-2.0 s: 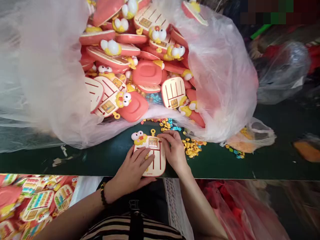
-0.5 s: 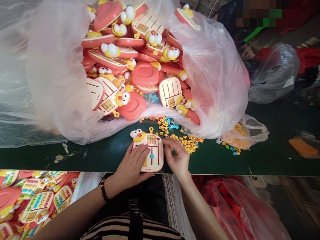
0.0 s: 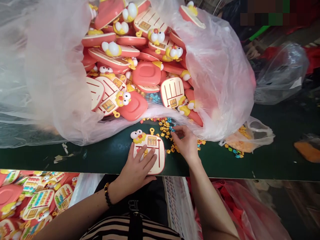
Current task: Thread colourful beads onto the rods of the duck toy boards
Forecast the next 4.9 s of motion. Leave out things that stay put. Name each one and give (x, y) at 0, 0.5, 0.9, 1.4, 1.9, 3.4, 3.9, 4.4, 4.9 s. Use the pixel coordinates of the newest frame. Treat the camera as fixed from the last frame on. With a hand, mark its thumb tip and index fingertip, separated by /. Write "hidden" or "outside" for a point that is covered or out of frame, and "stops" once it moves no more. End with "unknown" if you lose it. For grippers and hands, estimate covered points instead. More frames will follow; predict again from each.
small blue bead: hidden hidden (158, 140) (154, 161) hidden (154, 163) stops
small blue bead: hidden hidden hidden hidden hidden hidden hidden (163, 141) (156, 157)
left hand: (156, 177)/(157, 156) (157, 175)/(157, 156) (156, 174)/(156, 157) (156, 172)/(155, 152) (164, 180)/(164, 151) (159, 174)/(161, 150) (158, 185)/(163, 150) (158, 179)/(161, 149) (158, 176)/(158, 147)
right hand: (171, 131)/(171, 129) (157, 140)/(153, 135) (159, 144)/(155, 133) (156, 153)/(151, 143) (171, 128)/(167, 127) (175, 127)/(171, 123) (165, 142)/(160, 136) (165, 143)/(160, 141) (164, 150)/(160, 149)

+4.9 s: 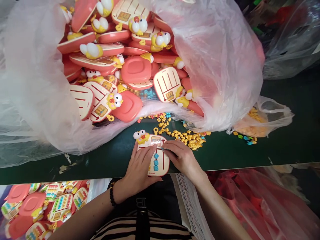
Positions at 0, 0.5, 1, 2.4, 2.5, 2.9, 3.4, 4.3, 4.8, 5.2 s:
red and cream duck toy board: (154, 155) (152, 154) (148, 152) stops
small green bead: hidden hidden hidden hidden hidden hidden hidden (156, 138) (155, 139) (156, 149)
right hand: (164, 149)/(160, 147) (169, 138)/(166, 139) (201, 127)/(189, 118) (195, 117)/(192, 115) (196, 120)/(194, 118) (184, 127)/(177, 120) (180, 124)/(177, 122) (158, 145)/(153, 143) (155, 139)/(151, 136) (159, 158)/(153, 152)

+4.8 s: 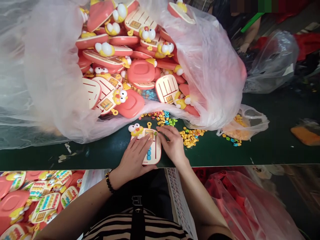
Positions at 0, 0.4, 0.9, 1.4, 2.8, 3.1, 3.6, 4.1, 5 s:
small green bead: (155, 134) (156, 144) (156, 156) stops
small green bead: hidden hidden hidden (163, 129) (156, 148) stops
right hand: (156, 133)/(151, 130) (159, 150)/(153, 145) (168, 128)/(164, 125) (164, 129)/(162, 128) (163, 125)/(161, 126) (157, 126)/(155, 129) (168, 124)/(165, 124) (163, 124)/(160, 124) (158, 137)/(153, 130)

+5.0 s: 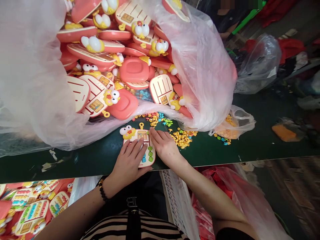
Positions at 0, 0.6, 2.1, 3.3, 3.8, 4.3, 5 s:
small green bead: hidden (149, 132) (150, 142) stops
small yellow bead: hidden hidden hidden (200, 146) (153, 160) (150, 159) (149, 132)
left hand: (150, 164)/(148, 146) (151, 164)/(148, 145) (152, 164)/(149, 145) (151, 164)/(149, 146) (154, 159)/(151, 162) (150, 158)/(149, 163) (145, 166)/(143, 143)
right hand: (152, 139)/(148, 132) (152, 135)/(148, 130) (195, 129)/(192, 133) (201, 144)/(199, 145) (154, 162)/(154, 155) (151, 158)/(149, 156) (150, 132)/(147, 130)

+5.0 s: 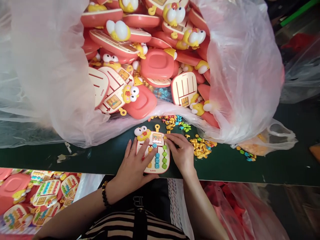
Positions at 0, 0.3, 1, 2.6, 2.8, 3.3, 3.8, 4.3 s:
red and cream duck toy board: (154, 153) (153, 151) (154, 152) (49, 201) (49, 201) hidden hidden hidden
large translucent plastic bag of duck boards: (145, 67) (145, 67) (145, 67) (145, 67) (144, 59) (151, 62) (150, 60) (149, 61)
left hand: (156, 173)/(157, 149) (156, 173)/(157, 148) (155, 172)/(157, 150) (79, 188)/(71, 194) (123, 180)/(132, 189) (205, 113)/(222, 107) (212, 114)/(239, 117) (234, 91)/(253, 81)
right hand: (167, 138)/(163, 135) (166, 138)/(161, 135) (170, 143)/(160, 135) (215, 146)/(222, 133) (219, 134)/(237, 122) (227, 119)/(254, 106) (242, 97)/(268, 76) (241, 116)/(235, 114)

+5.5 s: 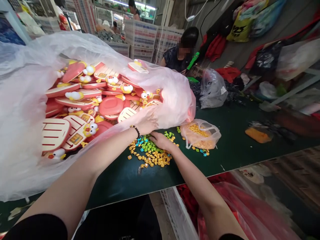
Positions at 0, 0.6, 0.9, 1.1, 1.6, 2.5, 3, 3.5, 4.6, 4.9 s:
red and cream duck toy board: hidden hidden hidden hidden hidden hidden (143, 105) (99, 212) (118, 182) (121, 180)
large translucent plastic bag of duck boards: (102, 107) (97, 108) (99, 106) (99, 106) (99, 105) (94, 105) stops
left hand: (154, 128)/(158, 130) (153, 137)/(154, 140) (140, 136)/(144, 135) (135, 138)/(136, 140) (129, 136)/(131, 134) (122, 150)/(123, 140) (120, 148)/(121, 137) (88, 205)/(96, 195) (123, 204)/(123, 176) (127, 202)/(126, 174)
right hand: (151, 137)/(147, 134) (156, 137)/(150, 133) (159, 138)/(157, 135) (154, 132)/(158, 133) (152, 132)/(154, 130) (141, 136)/(143, 139) (148, 110)/(147, 103) (109, 167)/(106, 163) (131, 139)/(128, 140) (131, 140)/(129, 141)

